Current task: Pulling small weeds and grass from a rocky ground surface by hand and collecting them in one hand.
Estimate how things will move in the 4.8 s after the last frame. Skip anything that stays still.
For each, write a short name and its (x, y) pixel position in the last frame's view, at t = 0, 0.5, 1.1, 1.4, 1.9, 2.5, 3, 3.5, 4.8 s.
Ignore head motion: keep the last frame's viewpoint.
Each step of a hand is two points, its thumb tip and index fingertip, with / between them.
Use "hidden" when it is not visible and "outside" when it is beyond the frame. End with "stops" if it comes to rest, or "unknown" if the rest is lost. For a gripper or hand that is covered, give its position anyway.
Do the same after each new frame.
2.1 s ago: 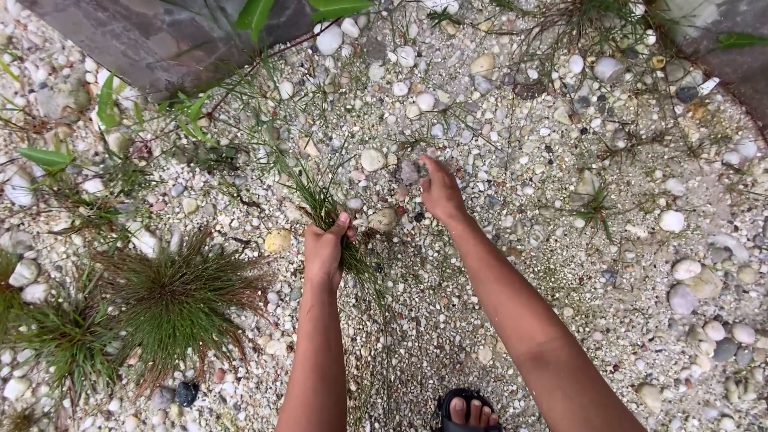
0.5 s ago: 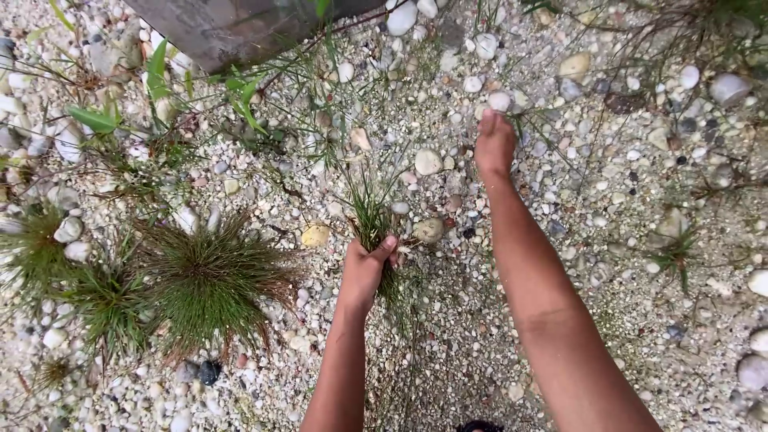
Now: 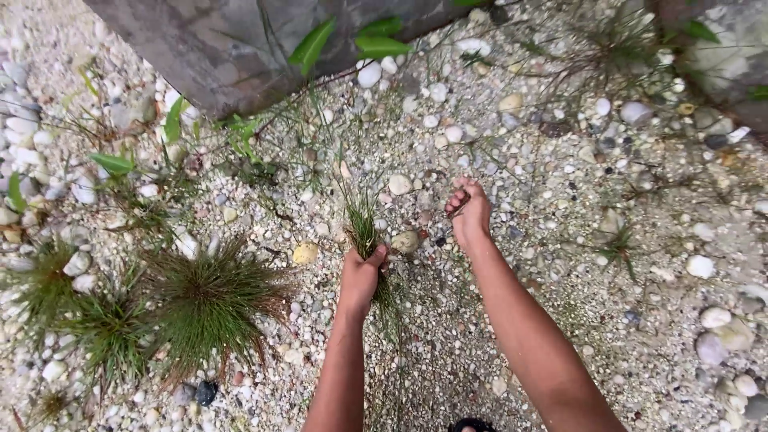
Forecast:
bundle of green grass and weeds: (365, 238) (392, 252) (161, 240) (192, 285) (252, 281) (397, 253) (332, 259) (329, 267) (396, 276)
left hand: (380, 252)/(384, 255) (422, 267)/(399, 252) (190, 256)/(198, 258) (214, 290)/(222, 296) (272, 286)/(279, 290) (403, 272)/(398, 264) (347, 272)/(348, 276) (346, 275)/(349, 285) (413, 283)/(419, 294)
right hand: (470, 183)/(462, 182) (410, 242)/(401, 233) (353, 239)/(348, 226) (315, 248)/(308, 233) (337, 230)/(336, 230) (411, 249)/(407, 241) (408, 231)/(399, 225) (420, 311)/(422, 286) (435, 283)/(437, 280)

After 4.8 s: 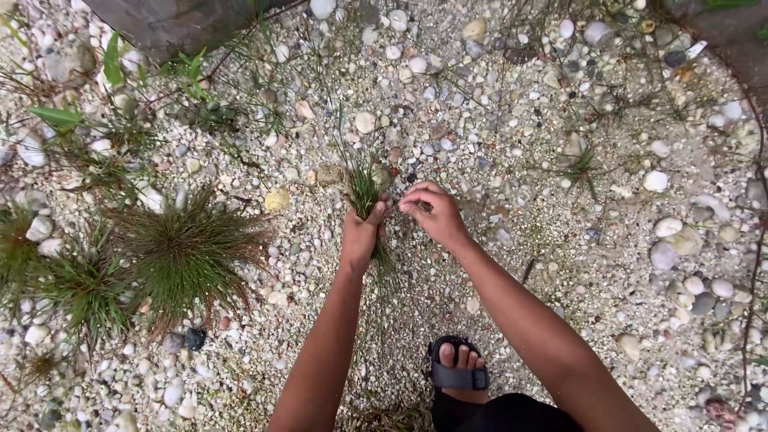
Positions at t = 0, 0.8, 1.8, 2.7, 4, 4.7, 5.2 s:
bundle of green grass and weeds: (364, 202) (373, 195) (361, 199) (328, 201) (126, 186) (161, 185) (154, 190)
left hand: (380, 206)/(387, 218) (389, 187)/(398, 204) (375, 204)/(369, 214) (345, 204)/(350, 216) (144, 178)/(158, 181) (179, 181)/(192, 191) (169, 186)/(186, 192)
right hand: (403, 207)/(404, 204) (427, 170)/(430, 166) (436, 212)/(438, 212) (378, 203)/(368, 185) (314, 181)/(302, 168) (237, 154)/(235, 149) (246, 154)/(253, 154)

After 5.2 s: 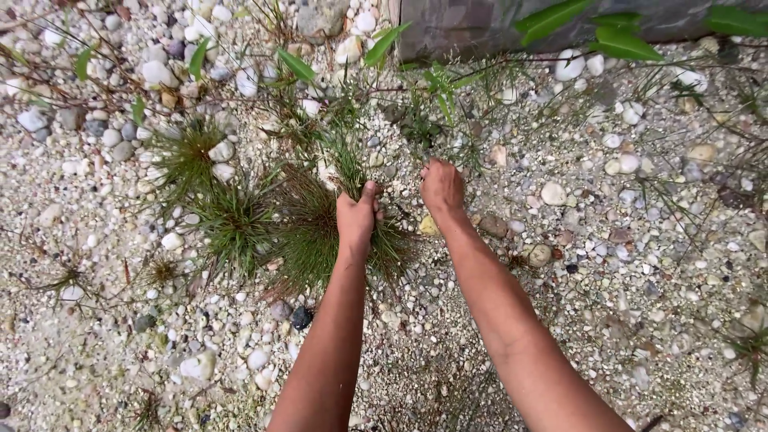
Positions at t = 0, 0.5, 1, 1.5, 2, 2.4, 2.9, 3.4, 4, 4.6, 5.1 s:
bundle of green grass and weeds: (353, 181) (341, 186) (342, 184) (369, 162) (492, 193) (435, 168) (462, 209) (435, 237) (391, 102) (336, 97) (353, 124)
left hand: (368, 184)/(377, 195) (357, 191)/(364, 202) (358, 187)/(363, 202) (392, 167)/(393, 180) (527, 202)/(522, 226) (454, 182)/(461, 192) (478, 213)/(479, 237) (453, 241)/(449, 261) (414, 94)/(421, 137) (364, 88)/(369, 131) (371, 126)/(363, 149)
right hand: (422, 175)/(426, 176) (419, 175)/(423, 174) (427, 179)/(431, 183) (514, 168)/(509, 166) (508, 208)/(507, 194) (541, 224)/(540, 202) (520, 271)/(515, 251) (443, 353)/(431, 343) (514, 224)/(509, 205) (598, 174)/(590, 159) (474, 167)/(476, 131)

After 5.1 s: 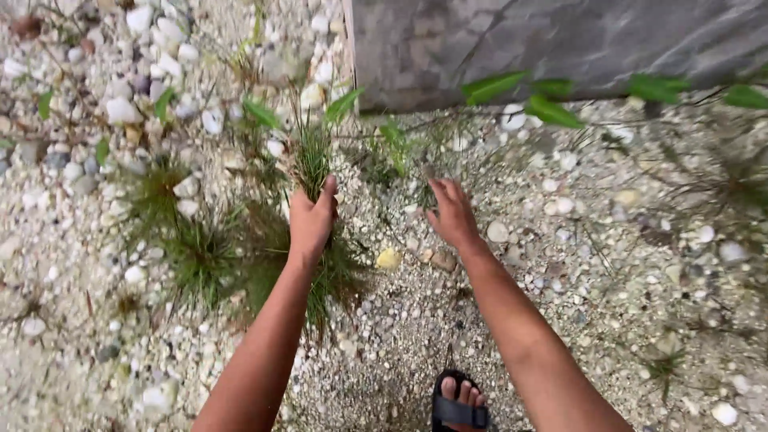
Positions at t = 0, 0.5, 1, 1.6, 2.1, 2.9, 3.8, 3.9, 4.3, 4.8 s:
bundle of green grass and weeds: (313, 178) (334, 203) (348, 219) (375, 208) (412, 188) (404, 190) (380, 194) (369, 195) (300, 209) (326, 218)
left hand: (329, 182)/(324, 197) (349, 211)/(343, 216) (362, 215)/(371, 235) (400, 211)/(382, 223) (439, 212)/(418, 197) (412, 207)/(420, 211) (396, 207)/(401, 201) (386, 203)/(390, 200) (319, 205)/(321, 204) (344, 230)/(352, 230)
right hand: (429, 210)/(430, 179) (427, 166)/(418, 181) (438, 168)/(426, 186) (487, 176)/(468, 184) (457, 150)/(443, 173) (415, 207)/(415, 193) (409, 217)/(403, 210) (415, 211)/(409, 213) (407, 192)/(404, 174) (369, 156)/(367, 171)

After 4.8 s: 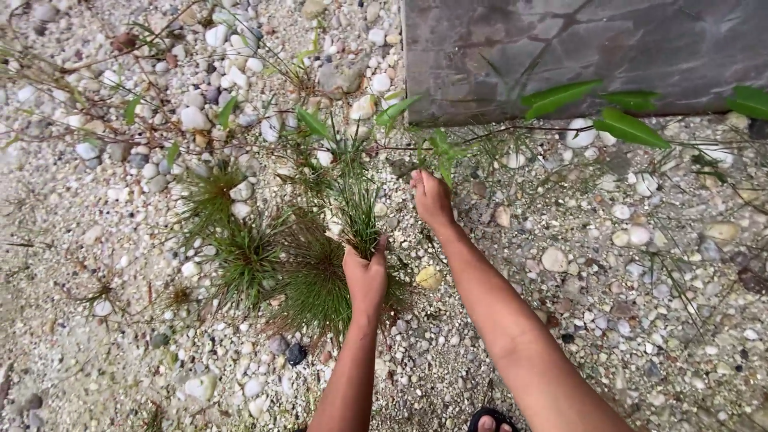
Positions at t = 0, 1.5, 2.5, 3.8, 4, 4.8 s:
bundle of green grass and weeds: (364, 233) (385, 200) (401, 215) (448, 226) (437, 229) (411, 228)
small dark green leafy weed: (415, 174) (425, 225) hidden hidden hidden hidden
left hand: (381, 247)/(389, 248) (413, 214)/(408, 208) (421, 231)/(424, 229) (468, 242)/(464, 234) (455, 242)/(454, 241) (432, 244)/(435, 247)
right hand: (415, 171)/(411, 186) (414, 227)/(411, 227) (508, 221)/(516, 207) (475, 240)/(476, 234) (466, 232)/(462, 225) (496, 185)/(491, 184)

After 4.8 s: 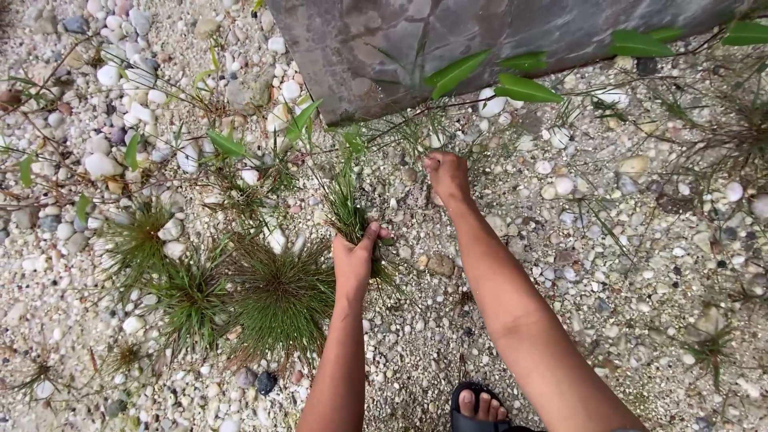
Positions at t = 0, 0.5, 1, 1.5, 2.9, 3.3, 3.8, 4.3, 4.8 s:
bundle of green grass and weeds: (350, 222) (375, 216) (364, 221) (365, 222) (376, 216) (377, 224) (367, 230) (375, 223) (380, 219)
left hand: (374, 233)/(378, 234) (397, 227)/(395, 236) (389, 224)/(367, 230) (399, 234)/(389, 231) (408, 233)/(398, 220) (397, 246)/(396, 243) (384, 246)/(383, 248) (393, 244)/(393, 242) (406, 236)/(403, 230)
right hand: (427, 163)/(423, 163) (450, 193)/(453, 191) (420, 216)/(422, 213) (384, 213)/(384, 213) (411, 218)/(409, 221) (462, 189)/(475, 174) (462, 176)/(472, 174) (461, 186)/(468, 188) (398, 226)/(411, 229)

